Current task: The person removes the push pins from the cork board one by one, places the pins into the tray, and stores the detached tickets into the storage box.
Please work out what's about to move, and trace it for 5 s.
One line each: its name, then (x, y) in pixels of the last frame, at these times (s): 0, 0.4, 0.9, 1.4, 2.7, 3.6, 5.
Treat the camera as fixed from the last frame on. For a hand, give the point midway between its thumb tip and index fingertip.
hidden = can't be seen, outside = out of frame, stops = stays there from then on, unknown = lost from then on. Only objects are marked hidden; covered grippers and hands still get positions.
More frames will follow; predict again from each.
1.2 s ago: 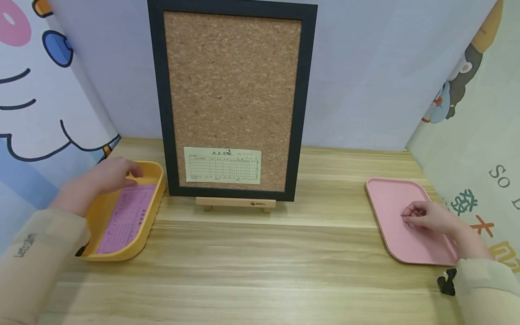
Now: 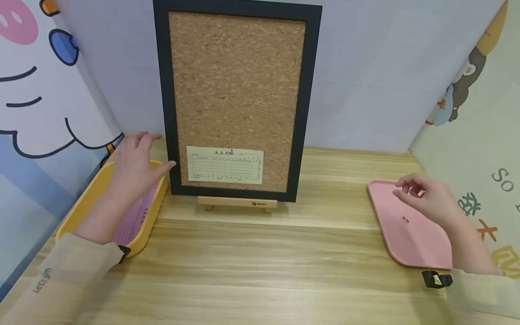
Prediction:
left hand: (169, 151) (175, 150) (185, 152) (190, 152) (195, 155) (197, 161) (195, 161)
right hand: (385, 189) (368, 181) (341, 173) (303, 169) (239, 158) (231, 152) (233, 151)

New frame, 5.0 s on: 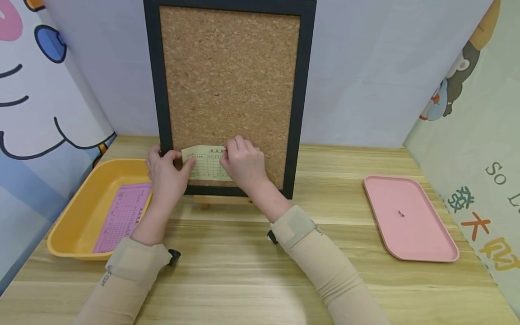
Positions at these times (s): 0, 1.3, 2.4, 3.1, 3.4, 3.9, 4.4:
pale yellow paper ticket: (214, 163) (214, 164) (214, 163) (207, 161) (201, 159) stops
small metal push pin: (225, 150) (225, 150) (226, 153) (236, 154) (242, 151) (266, 145) (293, 145)
left hand: (190, 160) (190, 161) (189, 160) (175, 156) (170, 152) (170, 149) (166, 139)
right hand: (228, 149) (227, 150) (227, 154) (236, 155) (242, 153) (267, 149) (292, 149)

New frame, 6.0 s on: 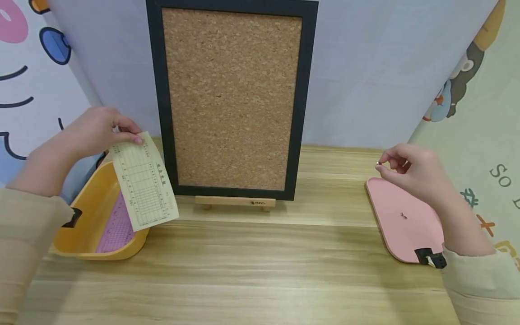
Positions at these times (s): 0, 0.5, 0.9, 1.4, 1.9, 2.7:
pale yellow paper ticket: (145, 181) (125, 185) (117, 188) (116, 196) (117, 211) (127, 215)
small metal push pin: (379, 163) (393, 175) (401, 184) (402, 197) (401, 209) hidden
left hand: (148, 141) (137, 148) (132, 152) (131, 162) (136, 176) (143, 179)
right hand: (372, 168) (385, 179) (392, 187) (392, 197) (390, 206) (385, 212)

